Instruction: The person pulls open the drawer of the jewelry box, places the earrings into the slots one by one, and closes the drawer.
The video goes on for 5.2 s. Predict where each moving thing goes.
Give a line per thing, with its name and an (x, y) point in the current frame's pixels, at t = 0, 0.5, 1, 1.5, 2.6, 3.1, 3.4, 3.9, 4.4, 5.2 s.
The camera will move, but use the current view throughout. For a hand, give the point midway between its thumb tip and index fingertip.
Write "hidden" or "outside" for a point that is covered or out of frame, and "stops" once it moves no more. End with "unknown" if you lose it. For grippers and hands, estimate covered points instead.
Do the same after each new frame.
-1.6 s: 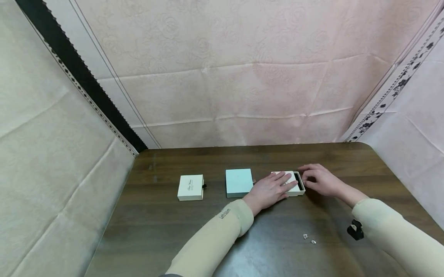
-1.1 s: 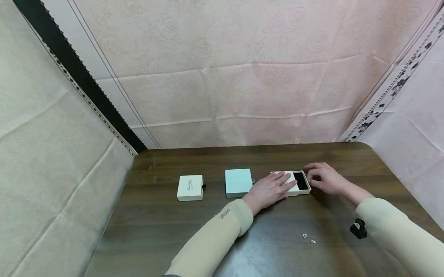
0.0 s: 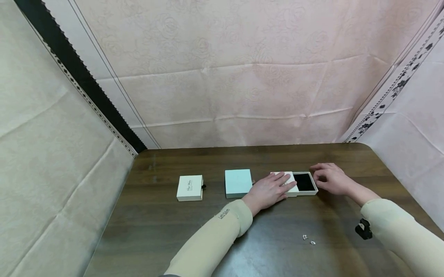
small silver earring: (305, 237) (305, 237) (305, 237) (305, 237) (305, 237) (305, 236) (306, 232) (305, 228) stops
right hand: (314, 183) (314, 183) (315, 183) (314, 189) (299, 237) (302, 236) (303, 232) (305, 229) (299, 228) (303, 225)

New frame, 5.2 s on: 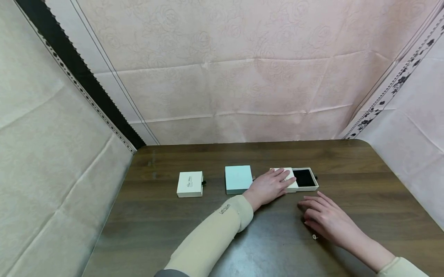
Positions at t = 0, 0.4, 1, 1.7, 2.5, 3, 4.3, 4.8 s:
small silver earring: (305, 222) (306, 221) (306, 214) (305, 207) (305, 179) (302, 178) stops
right hand: (303, 221) (305, 221) (301, 221) (306, 207) (306, 180) (301, 178) stops

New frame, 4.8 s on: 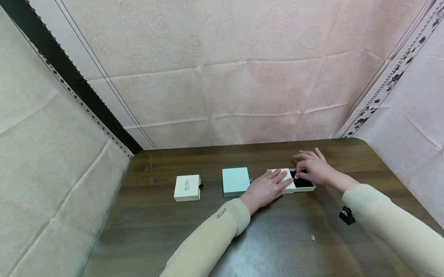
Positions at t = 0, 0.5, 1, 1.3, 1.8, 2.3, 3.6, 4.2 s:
small silver earring: (312, 238) (312, 238) (312, 238) (312, 238) (312, 238) (312, 236) (305, 220) (305, 218)
right hand: (297, 176) (297, 175) (308, 185) (313, 205) (311, 229) (309, 236) (304, 220) (304, 218)

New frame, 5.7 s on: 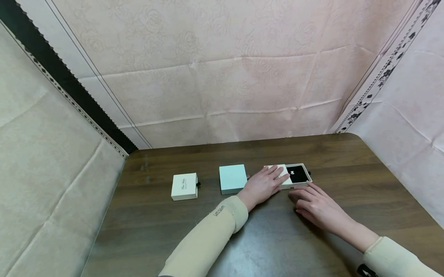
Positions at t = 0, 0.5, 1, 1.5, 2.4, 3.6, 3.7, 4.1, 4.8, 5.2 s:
small silver earring: hidden (301, 196) (302, 176) (300, 171) (298, 172) stops
right hand: (294, 209) (299, 196) (302, 177) (300, 171) (298, 172) (298, 172) (299, 172) (299, 171) (299, 170) (305, 168)

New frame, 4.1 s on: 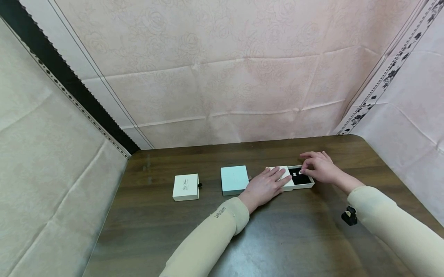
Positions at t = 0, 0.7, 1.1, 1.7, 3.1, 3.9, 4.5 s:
right hand: (301, 172) (301, 171) (307, 169) (310, 174) (304, 176) (298, 177) unknown

